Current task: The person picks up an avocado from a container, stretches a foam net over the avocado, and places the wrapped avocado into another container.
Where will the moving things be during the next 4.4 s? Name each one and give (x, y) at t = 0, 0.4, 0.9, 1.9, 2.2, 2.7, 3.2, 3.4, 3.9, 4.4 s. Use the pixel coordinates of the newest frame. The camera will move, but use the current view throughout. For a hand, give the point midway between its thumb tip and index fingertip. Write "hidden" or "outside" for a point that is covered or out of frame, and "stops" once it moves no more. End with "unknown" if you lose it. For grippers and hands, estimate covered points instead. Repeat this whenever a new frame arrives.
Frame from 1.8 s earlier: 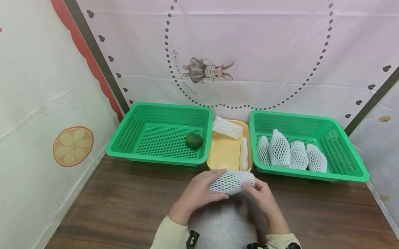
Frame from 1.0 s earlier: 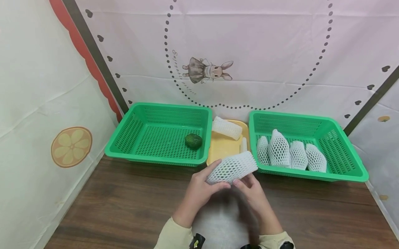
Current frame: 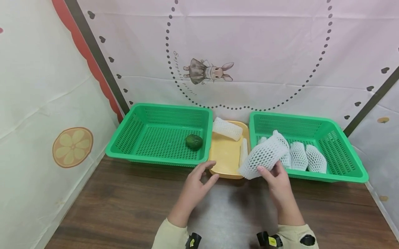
avocado wrapped in white foam net: (264, 156) (278, 147) (296, 134) (306, 131) (304, 139) (301, 147) (299, 149) (298, 148) (296, 146) (298, 150)
left hand: (210, 168) (208, 169) (207, 170) (201, 164) (196, 161) (197, 163) stops
right hand: (253, 158) (269, 147) (290, 134) (301, 131) (301, 137) (298, 144) (294, 146) (292, 145) (292, 144) (291, 149)

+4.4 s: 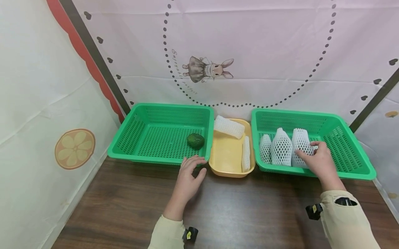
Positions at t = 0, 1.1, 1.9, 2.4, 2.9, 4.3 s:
dark green avocado: (196, 141) (196, 141) (196, 141) (196, 142) (196, 141) (191, 131)
left hand: (198, 164) (197, 160) (183, 118) (187, 133) (188, 139) (184, 130)
right hand: (294, 147) (300, 143) (266, 160) (253, 169) (253, 166) (257, 167)

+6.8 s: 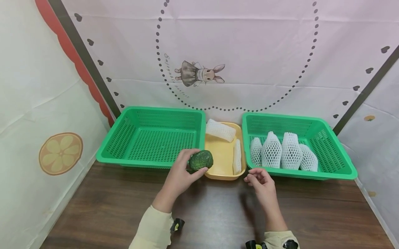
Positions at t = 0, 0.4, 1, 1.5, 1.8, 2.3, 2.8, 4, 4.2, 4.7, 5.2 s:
dark green avocado: (199, 161) (201, 164) (205, 172) (208, 175) (210, 179) (214, 187) stops
white foam net sleeve: (237, 156) (237, 156) (237, 156) (237, 156) (237, 156) (237, 156) (237, 156) (236, 155) (235, 155) (229, 153) (228, 150)
left hand: (196, 159) (198, 163) (202, 170) (205, 174) (206, 177) (209, 184) (209, 188) (212, 189) (211, 187) stops
right hand: (241, 172) (239, 173) (235, 172) (233, 170) (232, 169) (231, 169) (230, 169) (230, 167) (230, 167) (229, 163) (228, 164)

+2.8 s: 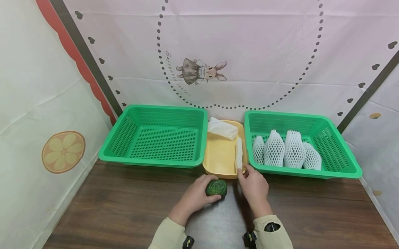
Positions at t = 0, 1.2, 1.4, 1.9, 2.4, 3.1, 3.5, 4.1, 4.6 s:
white foam net sleeve: (239, 154) (239, 154) (237, 153) (231, 151) (230, 149) (229, 160) (229, 169) (225, 184) (223, 187)
left hand: (211, 186) (214, 188) (213, 186) (213, 185) (211, 185) (208, 180) (209, 172) (219, 183) (219, 187)
right hand: (232, 167) (232, 166) (232, 166) (231, 162) (230, 162) (238, 169) (243, 168) (233, 174) (229, 179)

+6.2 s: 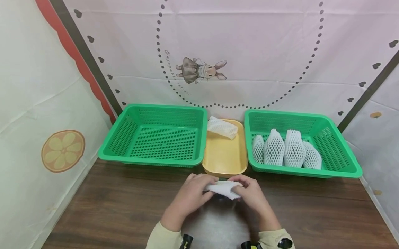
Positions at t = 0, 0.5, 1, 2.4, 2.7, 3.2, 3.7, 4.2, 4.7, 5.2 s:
dark green avocado: (219, 187) (219, 187) (217, 186) (236, 174) (237, 173) (235, 175) (229, 179) (227, 181) (222, 181) (220, 176)
white foam net sleeve: (222, 189) (197, 177) (199, 179) (204, 183) (209, 184) (212, 185) (213, 185) (212, 186) (211, 184) (206, 179)
left hand: (207, 186) (187, 175) (189, 178) (197, 184) (203, 185) (206, 186) (210, 185) (212, 184) (214, 180) (213, 175)
right hand: (223, 183) (222, 179) (214, 183) (230, 172) (232, 170) (233, 171) (227, 174) (225, 176) (219, 177) (225, 174)

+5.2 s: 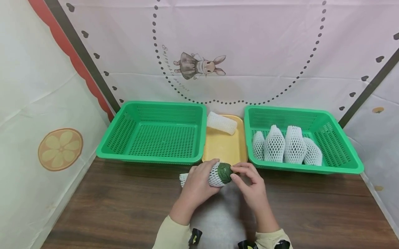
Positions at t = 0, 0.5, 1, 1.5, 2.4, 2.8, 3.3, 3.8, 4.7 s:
dark green avocado: (219, 174) (218, 177) (215, 181) (212, 181) (212, 181) (214, 179) (215, 185) (225, 182) (252, 161)
white foam net sleeve: (205, 177) (205, 179) (206, 181) (208, 181) (209, 181) (215, 176) (215, 184) (225, 181) (252, 161)
left hand: (213, 173) (216, 176) (220, 177) (221, 176) (222, 171) (219, 167) (215, 164) (212, 161) (211, 162)
right hand: (224, 172) (223, 174) (220, 176) (219, 177) (217, 179) (227, 169) (211, 176) (219, 173) (245, 155)

